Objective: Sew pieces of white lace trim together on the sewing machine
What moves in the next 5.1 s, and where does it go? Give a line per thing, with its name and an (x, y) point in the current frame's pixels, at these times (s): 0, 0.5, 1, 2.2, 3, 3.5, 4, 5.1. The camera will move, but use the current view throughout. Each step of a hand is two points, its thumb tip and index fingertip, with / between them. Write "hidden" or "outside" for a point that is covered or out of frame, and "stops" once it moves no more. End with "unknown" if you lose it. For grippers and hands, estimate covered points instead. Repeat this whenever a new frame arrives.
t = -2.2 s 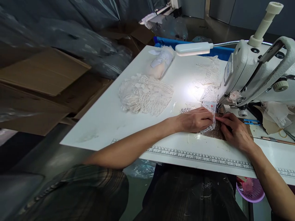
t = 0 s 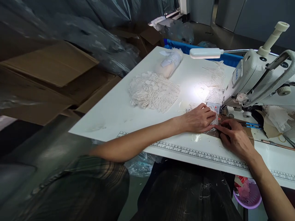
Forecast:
white lace piece: (211, 115) (212, 111) (212, 107) (212, 104) (213, 109) (213, 102) stops
left hand: (215, 124)/(213, 120) (217, 116)/(217, 117) (215, 117)/(219, 116) (216, 114)/(217, 116) (214, 103)/(215, 103) (217, 113)/(216, 114) (218, 113)/(216, 115) (215, 117)/(216, 119)
right hand: (222, 131)/(212, 126) (223, 128)/(214, 122) (222, 128)/(214, 121) (222, 126)/(215, 120) (233, 121)/(231, 116) (230, 117)/(227, 117) (227, 120)/(220, 114) (231, 117)/(225, 111)

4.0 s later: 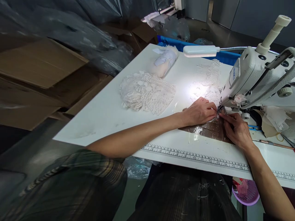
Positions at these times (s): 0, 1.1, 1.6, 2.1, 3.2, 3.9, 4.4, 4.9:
left hand: (216, 114)/(214, 115) (213, 118)/(214, 119) (212, 118)/(214, 118) (212, 118)/(213, 118) (212, 117)/(216, 112) (213, 83)/(211, 88) (201, 110)/(204, 96) (161, 100)/(159, 106)
right hand: (225, 121)/(218, 115) (229, 118)/(223, 111) (223, 122)/(217, 116) (222, 123)/(217, 116) (232, 115)/(230, 112) (227, 120)/(224, 118) stops

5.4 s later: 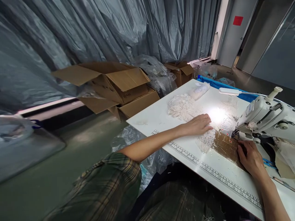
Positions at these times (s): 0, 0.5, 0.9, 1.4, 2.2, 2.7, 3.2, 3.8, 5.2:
white lace piece: (206, 139) (214, 144) (217, 155) (214, 147) (218, 144) (218, 137) (219, 138) stops
left hand: (212, 129)/(209, 128) (221, 142)/(219, 143) (222, 140)/(221, 137) (224, 145)/(227, 145) (228, 134)/(226, 137) (231, 129)/(229, 127) (224, 146)/(223, 148) (225, 149)/(223, 148) (224, 141)/(222, 144)
right hand: (238, 145)/(236, 142) (236, 147)/(231, 142) (225, 160)/(219, 147) (242, 142)/(239, 140) (226, 146)/(226, 151) (234, 144)/(228, 139) (235, 146)/(229, 138) (234, 147)/(229, 139) (235, 150)/(228, 145)

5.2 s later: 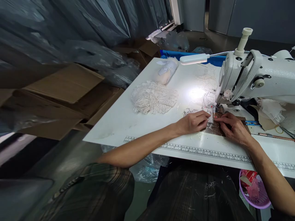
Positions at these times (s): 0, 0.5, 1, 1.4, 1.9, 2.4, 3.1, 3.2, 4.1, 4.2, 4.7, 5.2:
white lace piece: (204, 118) (203, 116) (203, 116) (204, 116) (204, 116) (204, 116) (205, 115) (205, 115) (206, 117) (206, 117) (206, 115) (207, 112)
left hand: (208, 119)/(207, 122) (208, 122)/(209, 124) (208, 124)/(209, 125) (209, 121)/(210, 123) (208, 121)/(209, 124) (208, 122)/(208, 125) (209, 123)/(210, 124) (209, 123)/(210, 124) (208, 122)/(210, 117) (208, 123)/(210, 117) (210, 118)/(210, 115) (212, 116)/(214, 113)
right hand: (221, 123)/(213, 121) (217, 130)/(208, 127) (219, 126)/(210, 124) (220, 122)/(212, 118) (220, 122)/(211, 118) (218, 122)/(210, 117) (225, 121)/(216, 116) (224, 123)/(214, 119) (219, 126)/(210, 125) (219, 126)/(209, 125) (220, 126)/(210, 123) (220, 123)/(212, 120)

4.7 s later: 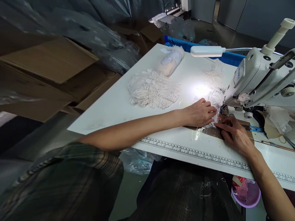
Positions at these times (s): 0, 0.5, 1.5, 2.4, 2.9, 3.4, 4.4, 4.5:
white lace piece: (210, 115) (210, 113) (211, 112) (212, 112) (212, 113) (212, 112) (212, 104) (212, 104)
left hand: (213, 119)/(213, 116) (216, 117)/(218, 115) (214, 122)/(215, 122) (216, 122)/(216, 123) (216, 121)/(214, 123) (216, 121)/(213, 123) (213, 123)/(214, 121) (213, 123)/(214, 120)
right hand: (223, 129)/(213, 124) (224, 126)/(215, 122) (224, 126)/(215, 121) (226, 125)/(216, 119) (225, 126)/(215, 120) (225, 126)/(216, 119) (223, 124)/(216, 116) (223, 123)/(218, 115)

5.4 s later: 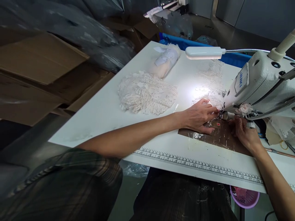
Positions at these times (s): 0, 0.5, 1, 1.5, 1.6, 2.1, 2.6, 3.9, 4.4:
white lace piece: (210, 104) (209, 104) (206, 109) (199, 122) (199, 122) (199, 123) (199, 121) (210, 106) (209, 103)
left hand: (214, 129)/(217, 118) (215, 127)/(222, 112) (213, 115)/(211, 112) (207, 110)/(212, 109) (206, 111)/(209, 109) (211, 112)/(214, 107) (209, 109)/(209, 107) (211, 112)/(204, 105) (166, 102)/(163, 106)
right hand: (234, 115)/(230, 127) (234, 122)/(233, 122) (234, 126)/(230, 127) (233, 128)/(227, 126) (232, 128)/(227, 127) (231, 128)/(226, 127) stops

